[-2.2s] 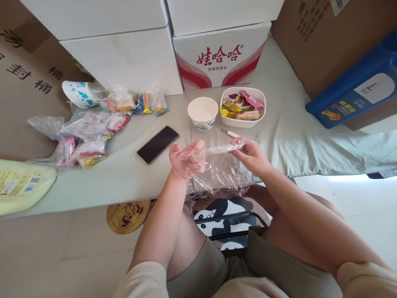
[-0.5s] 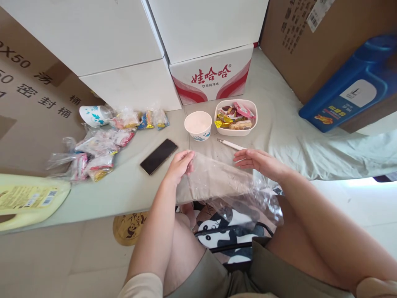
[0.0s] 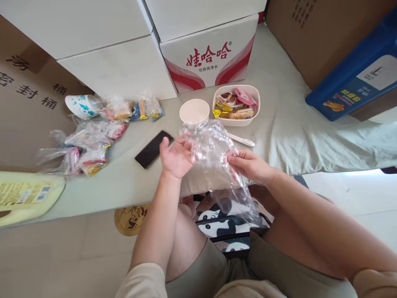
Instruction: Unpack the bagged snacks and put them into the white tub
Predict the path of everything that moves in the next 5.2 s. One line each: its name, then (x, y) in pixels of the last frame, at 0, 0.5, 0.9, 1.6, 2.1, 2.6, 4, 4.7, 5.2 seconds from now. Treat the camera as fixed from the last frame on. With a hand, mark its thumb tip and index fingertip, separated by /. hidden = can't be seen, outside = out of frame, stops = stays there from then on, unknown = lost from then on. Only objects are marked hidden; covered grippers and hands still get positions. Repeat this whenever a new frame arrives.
empty clear plastic bag: (218, 164) (220, 153) (220, 161) (221, 151) (231, 143) (194, 145) hidden hidden hidden
clear bag with blue snack packet: (154, 106) (154, 106) (154, 106) (154, 106) (154, 106) (154, 106) hidden (211, 154) (220, 156)
left hand: (168, 134)/(199, 138) (212, 148)/(210, 147) (203, 144)/(208, 151) (214, 149)/(213, 145) (208, 148)/(201, 143) (194, 143)/(185, 139) unknown
right hand: (224, 160)/(226, 167) (229, 152)/(224, 144) (238, 145)/(235, 148) (229, 153)/(228, 150) (237, 152)/(241, 133) (217, 149)/(214, 147) (199, 191)/(195, 193) (212, 160)/(210, 149) (226, 147)/(225, 135)

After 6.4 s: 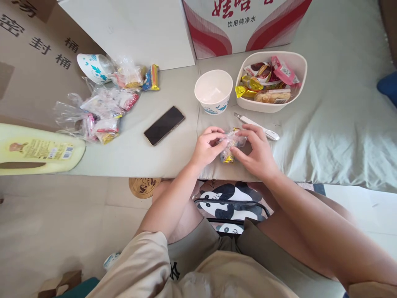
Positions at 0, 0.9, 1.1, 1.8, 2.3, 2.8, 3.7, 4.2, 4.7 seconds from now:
clear bag with blue snack packet: (231, 146) (210, 130) (215, 133) (226, 146) (225, 138) (228, 142) (215, 149) (215, 150) (221, 147)
yellow-orange snack bar: (228, 155) (211, 130) (215, 133) (228, 145) (229, 138) (233, 145) (222, 153) (227, 162) (233, 142)
white utility knife: (258, 127) (247, 129) (236, 131) (255, 134) stops
left hand: (230, 142)/(228, 140) (206, 126)/(196, 125) (211, 127)/(201, 125) (226, 143)/(221, 128) (208, 130)/(204, 125) (211, 132)/(208, 129) (194, 121)/(194, 132) (188, 120)/(187, 130) (214, 143)/(227, 126)
right hand: (231, 148)/(234, 135) (256, 135)/(252, 134) (247, 138)/(243, 146) (237, 153)/(233, 147) (256, 138)/(254, 128) (278, 127)/(276, 121) (235, 150)/(224, 144) (232, 155)/(225, 151) (236, 145)/(235, 141)

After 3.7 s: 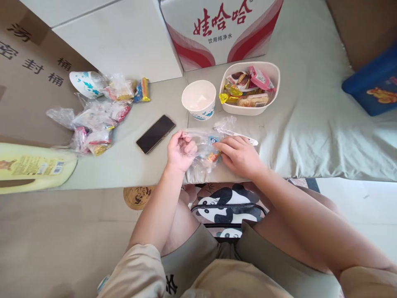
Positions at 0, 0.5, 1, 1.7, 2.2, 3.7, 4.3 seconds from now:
clear bag with blue snack packet: (205, 152) (205, 153) (210, 151) (211, 148) (213, 144) (212, 147) (212, 148)
yellow-orange snack bar: (213, 156) (218, 165) (222, 145) (234, 153) (242, 147) (243, 145) (239, 146)
left hand: (184, 127)/(184, 138) (179, 127)/(178, 137) (202, 147)/(215, 131) (183, 129)/(181, 129) (179, 131)/(178, 129) (184, 133)/(183, 132) (187, 133)/(186, 134)
right hand: (225, 152)/(214, 147) (223, 157)/(215, 154) (226, 148)/(224, 144) (229, 151)/(225, 149) (230, 151)/(231, 142) (230, 150)/(233, 147) (233, 157)/(230, 147)

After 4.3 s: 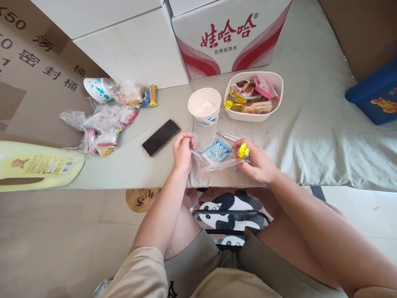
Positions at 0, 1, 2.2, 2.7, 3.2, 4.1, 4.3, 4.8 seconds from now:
yellow-orange snack bar: (243, 151) (247, 146) (252, 131) (234, 142) (228, 143) stops
right hand: (237, 161)/(233, 152) (234, 151)/(238, 156) (252, 142)/(249, 128) (235, 148)/(238, 149) (235, 151)/(233, 145) (238, 150)/(235, 151) stops

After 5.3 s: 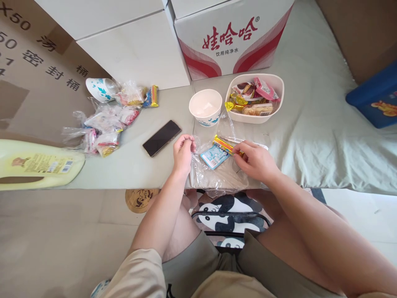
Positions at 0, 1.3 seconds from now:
left hand: (192, 140)/(192, 142) (209, 177)/(207, 163)
right hand: (236, 155)/(233, 155) (248, 147)/(247, 148)

